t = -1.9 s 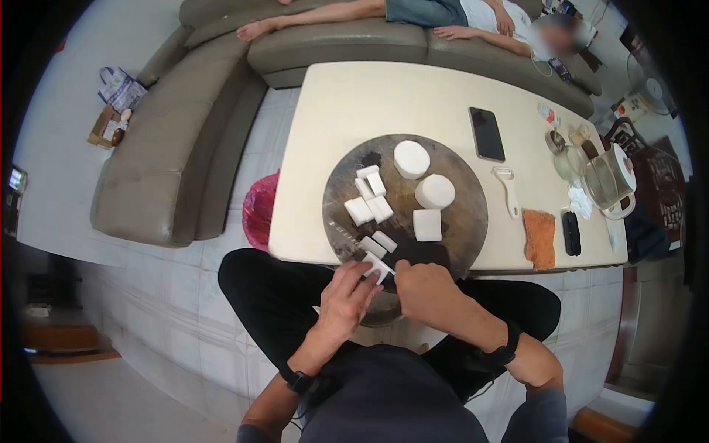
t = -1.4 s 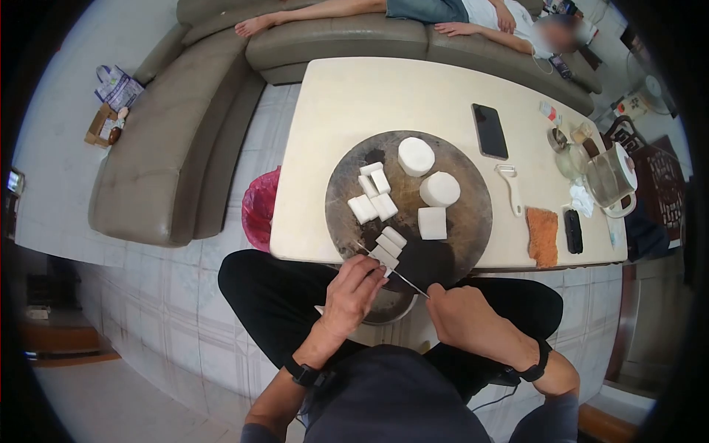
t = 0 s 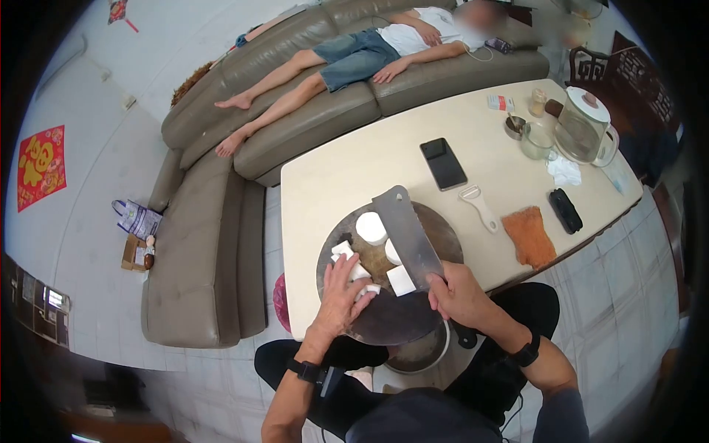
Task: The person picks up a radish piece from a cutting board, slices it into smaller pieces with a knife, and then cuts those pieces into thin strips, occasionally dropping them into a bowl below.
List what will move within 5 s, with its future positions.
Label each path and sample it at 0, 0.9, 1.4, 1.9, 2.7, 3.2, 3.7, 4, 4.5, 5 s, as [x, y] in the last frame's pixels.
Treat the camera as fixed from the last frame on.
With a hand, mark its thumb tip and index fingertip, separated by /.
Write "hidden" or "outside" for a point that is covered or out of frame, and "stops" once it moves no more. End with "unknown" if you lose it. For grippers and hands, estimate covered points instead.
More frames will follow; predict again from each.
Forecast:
steel cleaver with black handle: [410, 241] [428, 237] [397, 271] [378, 321] [363, 322] [356, 312] [357, 332] [345, 318] [359, 338] [344, 326]
square white radish block: [401, 280] [403, 292] [372, 321] [370, 323] [369, 325] [368, 325] [367, 332] stops
sliced white radish piece: [366, 288] [348, 281] stops
left hand: [372, 295]/[369, 282] [408, 307]/[404, 278] [368, 328]/[365, 312] [375, 336]/[366, 325] [376, 337]/[366, 326] [374, 341]/[366, 328] [372, 343]/[365, 335] [370, 343]/[364, 334] [368, 349]/[364, 341] [369, 346]/[365, 340]
right hand: [428, 278]/[432, 290] [441, 274]/[440, 282] [426, 307]/[435, 307] [408, 348]/[419, 343] [403, 349]/[402, 339] [383, 336]/[394, 332] [404, 360]/[401, 351] [383, 342]/[387, 337] [406, 367]/[402, 357] [384, 350]/[386, 344]

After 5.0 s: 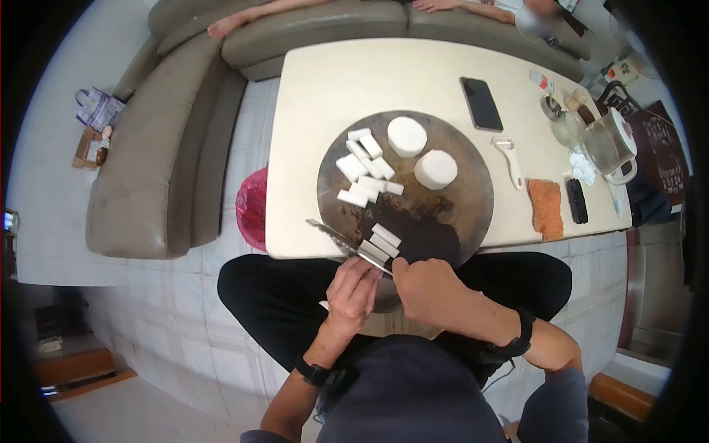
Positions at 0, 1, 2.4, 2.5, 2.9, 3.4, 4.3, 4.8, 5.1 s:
steel cleaver with black handle: [354, 248] [537, 176] [405, 279] [403, 279] [399, 280] [384, 268] [391, 276] [379, 264] [388, 248]
square white radish block: [369, 260] [405, 240] hidden hidden hidden hidden hidden hidden [387, 263]
left hand: [375, 279]/[375, 270] [398, 247]/[408, 232] [382, 282]/[386, 276] [379, 283]/[385, 276] [379, 290]/[380, 281] [380, 285]/[381, 279] [380, 283]/[384, 274] [384, 283]/[384, 275] [387, 277]/[390, 272]
right hand: [403, 287]/[406, 280] [534, 227]/[527, 238] [458, 323]/[454, 301] [456, 323]/[455, 304] [456, 321]/[458, 306] [438, 315]/[440, 299] [443, 323]/[449, 313] [431, 315]/[434, 301] [424, 299]/[431, 288]

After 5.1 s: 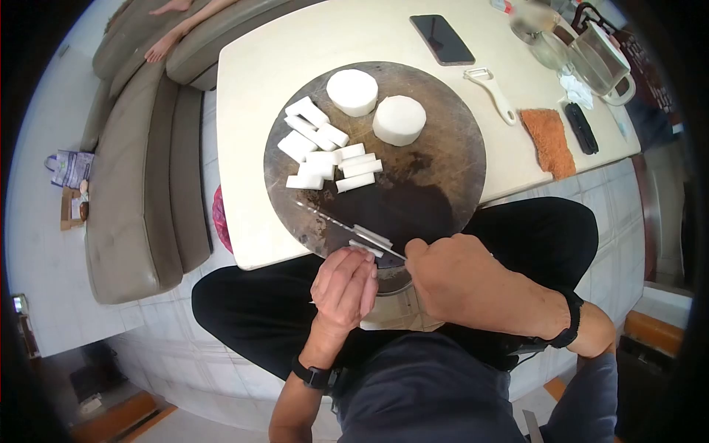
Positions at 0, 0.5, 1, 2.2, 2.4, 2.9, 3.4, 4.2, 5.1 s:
steel cleaver with black handle: [356, 233] [361, 260] [341, 235] [391, 170] [400, 162] [475, 216] [461, 237] [418, 246] [429, 253]
square white radish block: [364, 249] [365, 249] [365, 249] [346, 260] [375, 251] [379, 238] hidden hidden hidden
left hand: [369, 266]/[369, 261] [368, 272]/[364, 268] [369, 269]/[368, 261] [334, 252]/[327, 236] [366, 243]/[360, 231] [388, 241]/[378, 217] [396, 246]/[400, 227] [393, 260]/[394, 244] [396, 252]/[395, 244]
right hand: [417, 288]/[422, 273] [443, 308]/[443, 295] [409, 286]/[413, 270] [435, 225]/[438, 242] [440, 223]/[444, 238] [509, 275]/[516, 281] [505, 294]/[507, 285] [493, 306]/[494, 283] [501, 318]/[507, 298]

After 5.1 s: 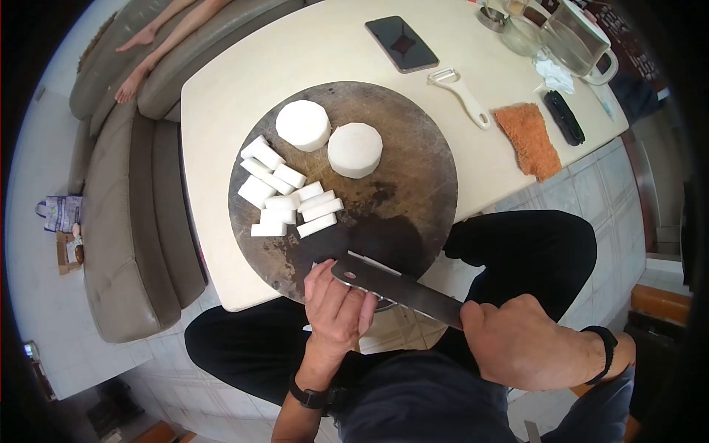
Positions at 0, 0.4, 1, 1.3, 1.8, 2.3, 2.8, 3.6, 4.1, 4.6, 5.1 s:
steel cleaver with black handle: [399, 290] [375, 276] [394, 284] [373, 273] [397, 277] [395, 275] [395, 281] [397, 282] [395, 287] [405, 255] [407, 257]
left hand: [368, 287]/[364, 281] [362, 288]/[362, 281] [367, 286]/[364, 280] [363, 286]/[362, 284] [366, 283]/[366, 276] [369, 284]/[368, 272] [369, 284]/[368, 273] [350, 283]/[347, 279] [335, 296]/[319, 276] [329, 281]/[322, 272] [380, 276]/[373, 267]
right hand: [479, 349]/[484, 330] [458, 329]/[459, 312] [478, 338]/[478, 321] [457, 324]/[457, 309] [476, 332]/[478, 318] [473, 331]/[477, 321] [471, 334]/[474, 320] [465, 332]/[477, 327] [457, 337]/[476, 332] [466, 309]/[478, 309] [468, 314]/[480, 310]

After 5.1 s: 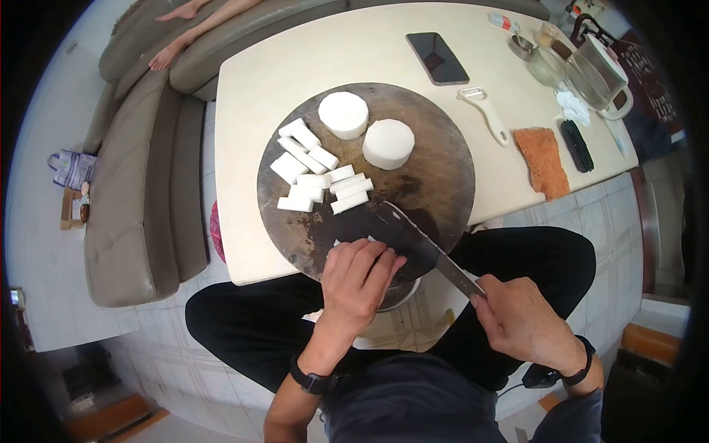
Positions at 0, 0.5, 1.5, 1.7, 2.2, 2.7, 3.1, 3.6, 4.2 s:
steel cleaver with black handle: [425, 246] [416, 260] [398, 255] [419, 249] [418, 256] [420, 255] [419, 261] [412, 277] [399, 277]
left hand: [396, 263]/[392, 251] [384, 273]/[386, 258] [381, 273]/[381, 261] [379, 271]/[379, 258] [357, 268]/[345, 245] [350, 253]/[345, 242] [388, 274]/[390, 263] [387, 276]/[387, 264] [378, 284]/[380, 274]
right hand: [476, 305]/[487, 303] [468, 319]/[481, 317] [465, 316]/[468, 304] [478, 316]/[485, 308] [467, 312]/[483, 311] [468, 313]/[483, 312] [469, 317]/[482, 313] [469, 338]/[480, 327] [461, 339]/[467, 323]

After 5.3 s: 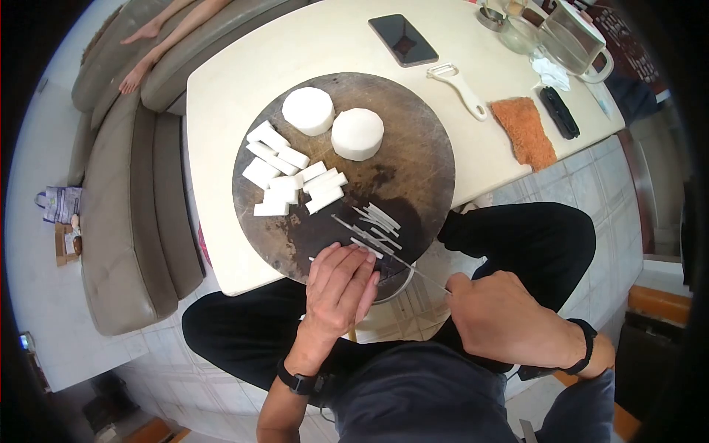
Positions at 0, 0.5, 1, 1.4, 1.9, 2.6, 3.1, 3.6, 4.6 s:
steel cleaver with black handle: [394, 256] [395, 274] [392, 239] [394, 235] [358, 255] [462, 227] [432, 220] [426, 274] [456, 289]
bunch of thin radish strips: [379, 221] [379, 221] [379, 221] [379, 221] [379, 221] [379, 221] [381, 223] [379, 293] hidden
left hand: [371, 274]/[371, 260] [371, 276]/[368, 266] [371, 273]/[371, 252] [355, 264]/[349, 245] [285, 237]/[301, 203] [315, 267]/[314, 234] [331, 294]/[362, 284] [344, 291]/[375, 281] [370, 274]/[367, 269]
right hand: [461, 318]/[467, 304] [468, 327]/[473, 310] [441, 295]/[454, 287] [447, 296]/[455, 301] [398, 310]/[402, 325] [492, 286]/[487, 294] [473, 256]/[474, 267] [476, 300]/[492, 310] [478, 327]/[478, 334]

